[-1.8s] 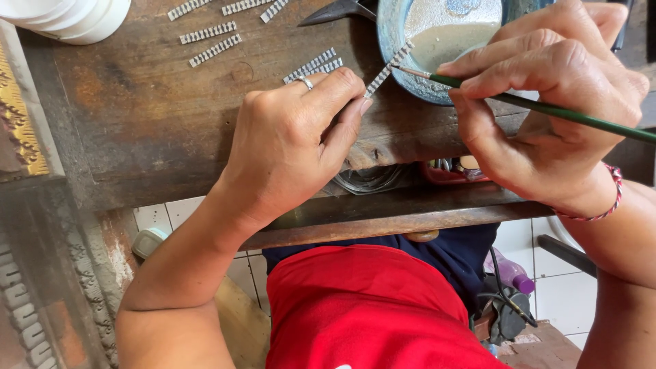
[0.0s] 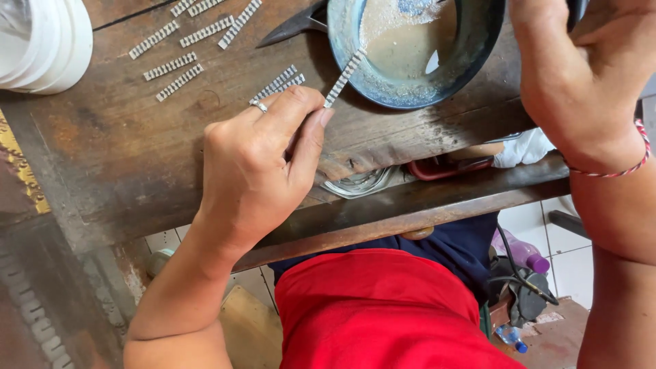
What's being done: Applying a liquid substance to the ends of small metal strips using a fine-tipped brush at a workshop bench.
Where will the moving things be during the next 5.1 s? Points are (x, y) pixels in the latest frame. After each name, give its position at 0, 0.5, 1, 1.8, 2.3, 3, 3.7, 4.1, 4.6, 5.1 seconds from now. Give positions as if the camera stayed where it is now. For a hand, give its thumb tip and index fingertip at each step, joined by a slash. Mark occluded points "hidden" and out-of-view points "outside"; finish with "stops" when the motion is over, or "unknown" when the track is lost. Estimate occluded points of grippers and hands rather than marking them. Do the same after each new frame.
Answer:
green fine-tipped brush: hidden hidden outside (503, 127) (497, 126) stops

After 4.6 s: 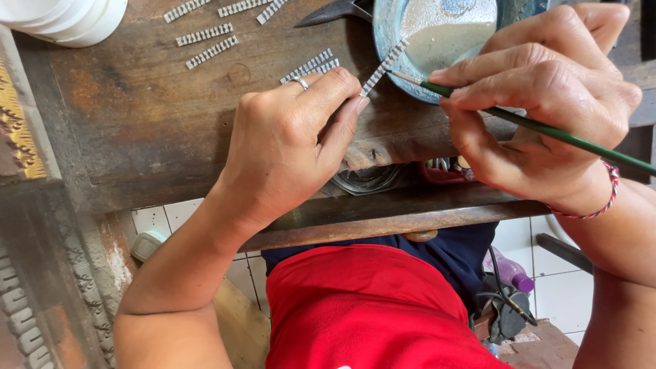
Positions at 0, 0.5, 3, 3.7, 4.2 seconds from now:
green fine-tipped brush: (533, 124) (534, 127) outside (548, 97) (545, 102)
right hand: (456, 91)/(455, 99) (448, 93)/(456, 100) outside (460, 70)/(477, 85) (455, 72)/(477, 86)

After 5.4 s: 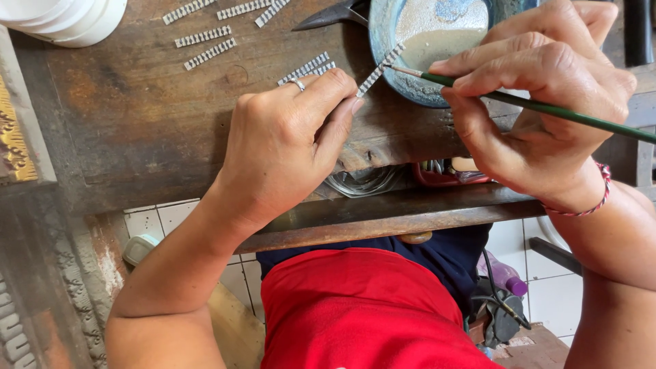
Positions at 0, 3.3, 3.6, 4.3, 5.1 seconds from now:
green fine-tipped brush: (531, 105) hidden hidden (559, 80) (551, 83)

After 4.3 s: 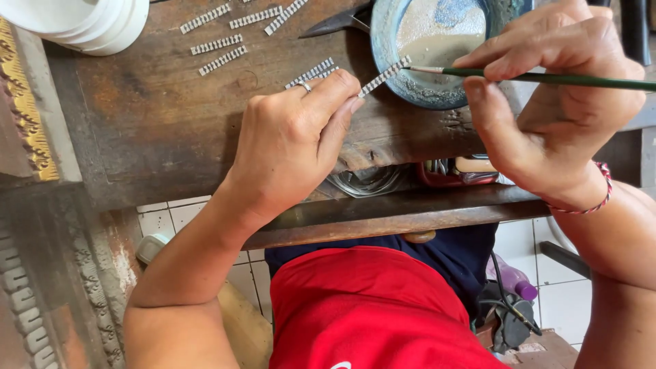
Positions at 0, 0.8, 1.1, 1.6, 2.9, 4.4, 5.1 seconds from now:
green fine-tipped brush: (548, 79) (541, 82) (539, 83) (541, 82) (530, 94) stops
right hand: (477, 65)/(496, 73) (462, 64)/(479, 79) (464, 66)/(480, 80) (469, 67)/(486, 78) (454, 70)/(470, 89) (454, 67)/(469, 88) (450, 72)/(470, 85)

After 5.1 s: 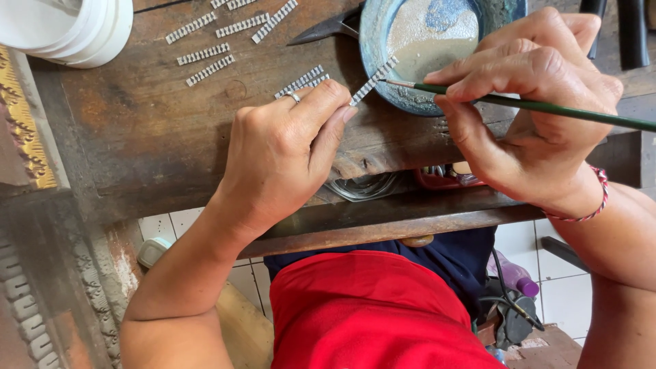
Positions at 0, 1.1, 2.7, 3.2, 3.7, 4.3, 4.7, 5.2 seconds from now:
green fine-tipped brush: (525, 104) outside hidden hidden (527, 6) (527, 128) (519, 142) (515, 147)
left hand: (342, 104)/(340, 110) (352, 107)/(352, 95) (350, 108)/(348, 113) (348, 105)/(346, 110) (345, 102)/(345, 108) (346, 107)/(344, 115) stops
right hand: (442, 80)/(463, 93) outside unknown

